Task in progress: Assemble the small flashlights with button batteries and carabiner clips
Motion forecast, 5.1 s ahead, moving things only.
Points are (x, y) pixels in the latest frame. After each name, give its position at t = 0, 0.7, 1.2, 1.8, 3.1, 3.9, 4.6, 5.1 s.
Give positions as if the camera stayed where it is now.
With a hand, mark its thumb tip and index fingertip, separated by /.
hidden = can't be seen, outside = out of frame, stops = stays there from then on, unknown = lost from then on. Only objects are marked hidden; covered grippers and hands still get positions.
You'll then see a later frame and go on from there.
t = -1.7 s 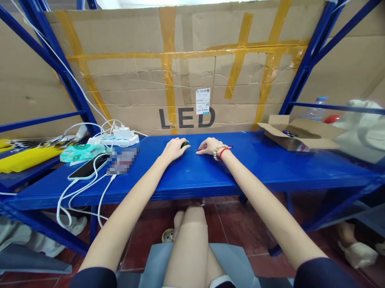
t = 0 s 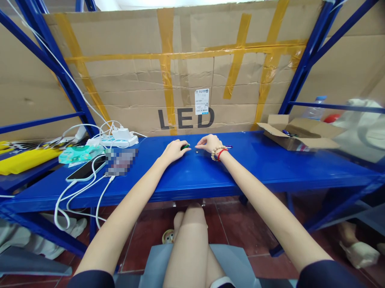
right hand: (195, 147)/(198, 146) (189, 144)/(189, 143) (189, 146)/(189, 145) (189, 143)/(190, 143) (195, 153)/(197, 151) (196, 150)/(197, 148) (197, 150)/(199, 149) (194, 150)/(199, 152)

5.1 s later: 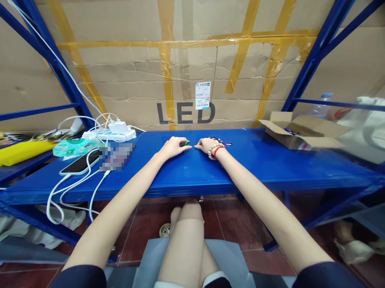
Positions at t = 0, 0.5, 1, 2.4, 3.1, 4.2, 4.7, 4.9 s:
right hand: (193, 146)/(198, 148) (190, 147)/(193, 147) (188, 144)/(192, 149) (189, 150)/(191, 149) (190, 147)/(195, 149) (188, 139)/(186, 140) stops

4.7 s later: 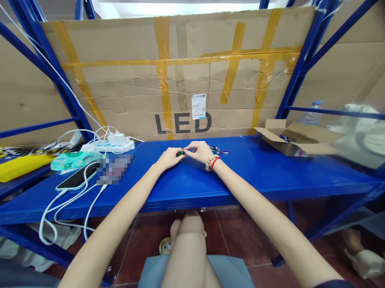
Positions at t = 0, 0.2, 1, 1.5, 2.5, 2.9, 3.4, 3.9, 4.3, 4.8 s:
small flashlight end cap with clip: hidden hidden hidden (211, 148) (193, 151) stops
right hand: (185, 150)/(183, 151) (184, 151)/(183, 152) (207, 151)/(215, 150) (211, 149)/(213, 148) (191, 151)/(192, 151) stops

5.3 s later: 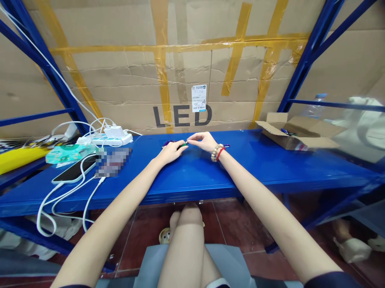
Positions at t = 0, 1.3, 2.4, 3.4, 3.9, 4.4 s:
left hand: (187, 146)/(185, 150) (188, 143)/(191, 141) (187, 144)/(190, 143) (188, 146)/(189, 145) (188, 144)/(192, 141) (184, 142)/(188, 140)

